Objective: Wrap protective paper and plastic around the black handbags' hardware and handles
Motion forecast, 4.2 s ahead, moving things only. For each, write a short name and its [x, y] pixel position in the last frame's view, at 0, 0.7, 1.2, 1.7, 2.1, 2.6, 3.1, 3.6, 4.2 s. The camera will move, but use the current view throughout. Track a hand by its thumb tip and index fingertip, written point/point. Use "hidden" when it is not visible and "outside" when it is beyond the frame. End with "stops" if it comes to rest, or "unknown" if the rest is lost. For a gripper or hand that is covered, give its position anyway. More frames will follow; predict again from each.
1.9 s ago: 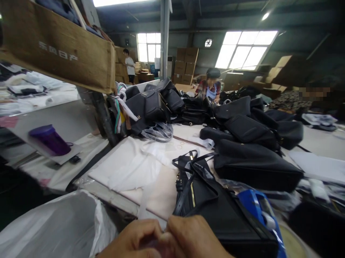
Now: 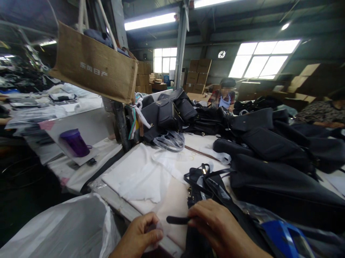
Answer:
black backpack with gold zipper: [218, 211] [223, 215] [224, 212] [218, 207] [216, 217] [220, 227] [221, 210] [211, 217] [211, 217]
clear plastic strap sleeve: [161, 224] [162, 236] [172, 237] [168, 227] [175, 220] [210, 213] [205, 205] hidden hidden
left hand: [165, 232]/[161, 234] [166, 228]/[167, 235] [178, 224]/[170, 225] [177, 215]/[170, 221] [172, 215]/[173, 220] [205, 210]/[209, 217] [205, 210]/[205, 215] [182, 200]/[187, 201] [183, 200]/[186, 202]
right hand: [192, 221]/[189, 223] [187, 227]/[185, 223] [187, 231]/[180, 216] [194, 217]/[193, 220] [198, 211]/[197, 215] [219, 217]/[216, 219] [219, 227]/[203, 198] [180, 173]/[181, 169] [178, 168]/[180, 168]

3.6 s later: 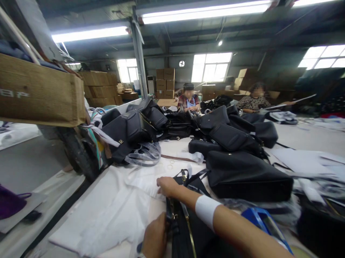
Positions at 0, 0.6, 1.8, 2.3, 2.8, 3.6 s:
clear plastic strap sleeve: [147, 185] [145, 182] [153, 194] [150, 206] [146, 220] [151, 229]
left hand: [164, 226]/[170, 224] [165, 225]/[169, 225] [151, 229]/[149, 210] [140, 244]/[148, 221] [141, 237]/[138, 216] [162, 246]/[159, 249]
right hand: [158, 192]/[159, 186] [153, 188]/[156, 187] [162, 198]/[165, 203] unknown

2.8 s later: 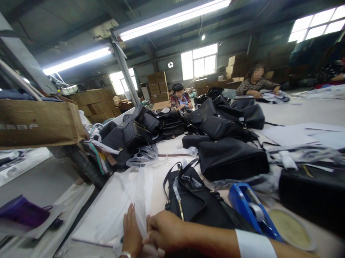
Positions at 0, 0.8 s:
left hand: [142, 221]/[139, 206] [151, 217]/[150, 221]
right hand: [146, 243]/[151, 241] [157, 250]/[155, 225]

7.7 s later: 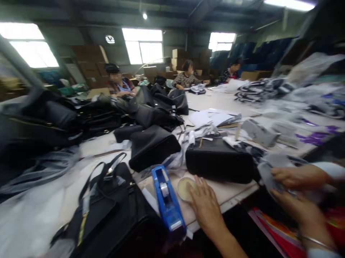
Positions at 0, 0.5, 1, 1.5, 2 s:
black backpack with gold zipper: [108, 216] [108, 216] [108, 216] [108, 216] [97, 233]

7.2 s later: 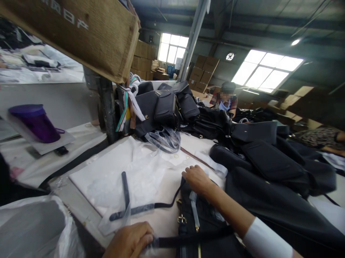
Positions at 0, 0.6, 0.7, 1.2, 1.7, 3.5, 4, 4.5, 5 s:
black backpack with gold zipper: [206, 228] [203, 229] [205, 231] [209, 239] outside outside outside outside outside
clear plastic strap sleeve: [127, 213] [127, 213] [127, 213] [164, 216] [188, 246] hidden hidden hidden hidden
clear plastic strap sleeve: [128, 222] [147, 218] [151, 218] [156, 218] [170, 235] outside hidden hidden outside
left hand: [152, 234]/[151, 249] [147, 211]/[149, 218] [150, 210]/[152, 217] [158, 207]/[158, 213] [171, 225]/[173, 230] unknown
right hand: [187, 179]/[185, 179] [168, 203]/[164, 203] [169, 206]/[165, 205] [176, 208]/[171, 208] [178, 239]/[177, 226] outside outside outside outside

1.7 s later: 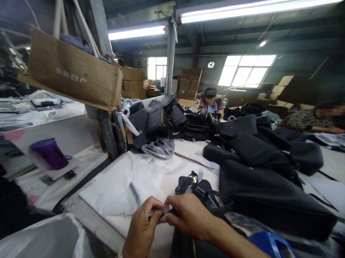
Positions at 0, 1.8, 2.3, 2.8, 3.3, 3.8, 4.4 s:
black backpack with gold zipper: [202, 228] outside outside outside outside outside outside
clear plastic strap sleeve: [161, 217] outside outside outside outside outside outside
right hand: [167, 218]/[166, 210] outside outside outside outside outside outside

